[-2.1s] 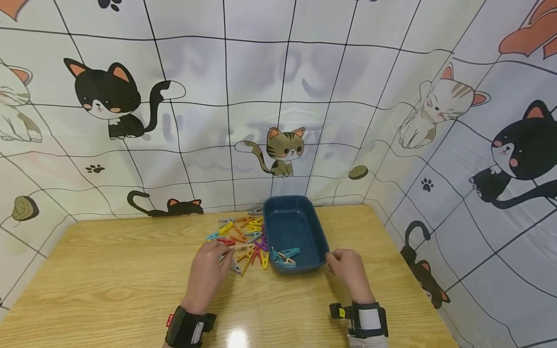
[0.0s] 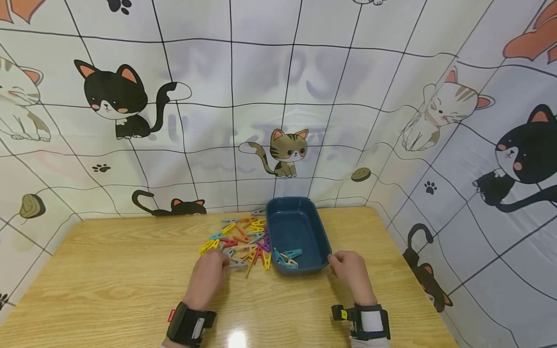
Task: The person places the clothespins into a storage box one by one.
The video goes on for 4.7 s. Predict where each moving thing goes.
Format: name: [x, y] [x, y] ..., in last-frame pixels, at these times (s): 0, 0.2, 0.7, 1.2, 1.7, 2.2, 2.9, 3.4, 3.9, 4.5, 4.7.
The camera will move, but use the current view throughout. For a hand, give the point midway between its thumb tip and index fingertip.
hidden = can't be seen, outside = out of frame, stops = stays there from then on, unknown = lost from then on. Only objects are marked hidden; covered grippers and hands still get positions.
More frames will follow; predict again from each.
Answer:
gray clothespin: [238, 264] [242, 257] [269, 249] [290, 254] [291, 259] [285, 256] stops
left hand: [231, 269] [235, 264] [263, 254] [283, 256] [288, 257] [271, 254] [235, 251] [228, 263] stops

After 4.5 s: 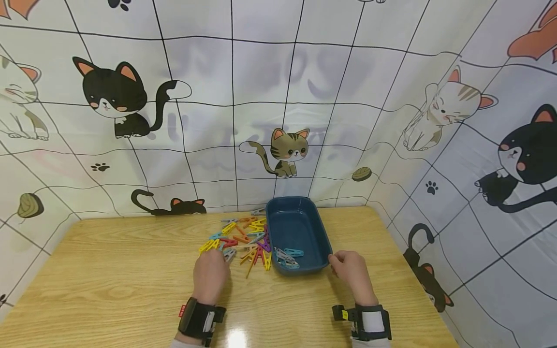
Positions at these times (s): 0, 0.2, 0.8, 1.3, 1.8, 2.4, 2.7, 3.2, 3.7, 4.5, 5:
gray clothespin: [230, 255] [231, 254] [246, 248] [270, 251] [287, 255] [301, 255] [298, 264] stops
left hand: [224, 265] [226, 266] [242, 260] [265, 260] [283, 261] [295, 259] [297, 259] [287, 257] [269, 251] [243, 243] [239, 247]

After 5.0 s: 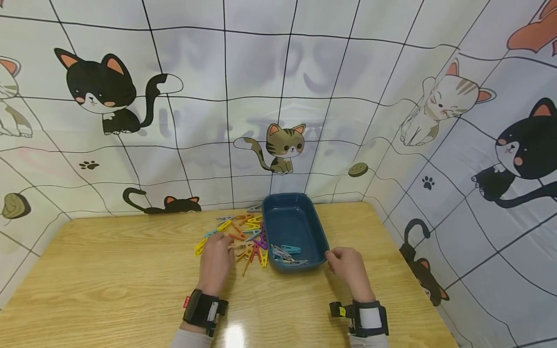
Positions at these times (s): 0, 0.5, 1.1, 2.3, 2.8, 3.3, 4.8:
beige clothespin: [241, 245] [241, 245] [243, 243] [277, 234] [280, 240] stops
left hand: [234, 246] [232, 247] [235, 245] [270, 240] [277, 246] [277, 246] [241, 258]

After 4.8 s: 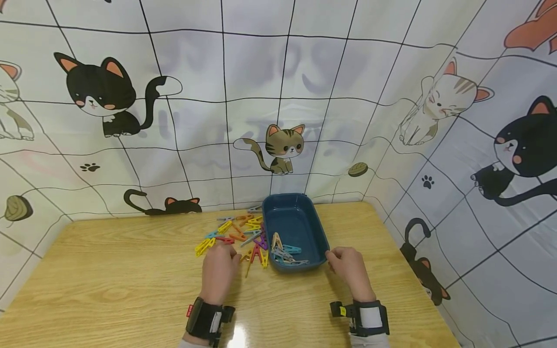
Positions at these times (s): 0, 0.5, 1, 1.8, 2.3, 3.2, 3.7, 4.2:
orange clothespin: [248, 257] [247, 257] [248, 257] [247, 255] [252, 240] [289, 242] [298, 244] [293, 255]
left hand: [242, 258] [244, 272] [243, 275] [243, 271] [248, 261] [282, 256] [288, 256] [289, 256]

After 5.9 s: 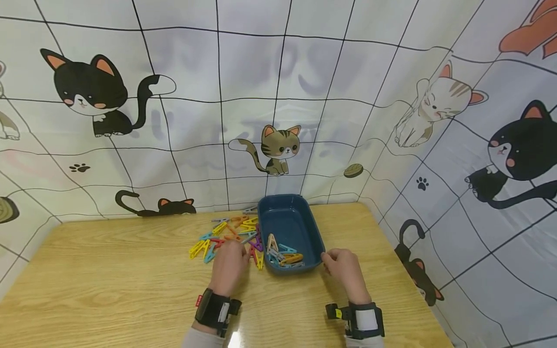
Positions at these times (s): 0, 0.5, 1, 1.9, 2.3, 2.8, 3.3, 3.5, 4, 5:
red clothespin: [252, 253] [252, 254] [252, 254] [254, 236] [271, 237] [287, 247] [288, 255] stops
left hand: [249, 259] [247, 264] [245, 262] [248, 251] [267, 249] [284, 257] [286, 257] [280, 251] [266, 244] [258, 250]

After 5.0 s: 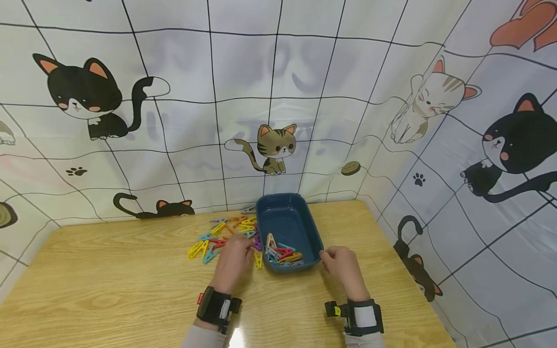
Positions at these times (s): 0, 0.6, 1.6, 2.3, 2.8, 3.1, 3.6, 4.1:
yellow clothespin: [259, 259] [259, 260] [259, 260] [248, 250] [254, 241] [267, 239] [279, 238] [286, 239]
left hand: [256, 249] [257, 251] [249, 254] [239, 255] [249, 248] [263, 247] [275, 244] [280, 244]

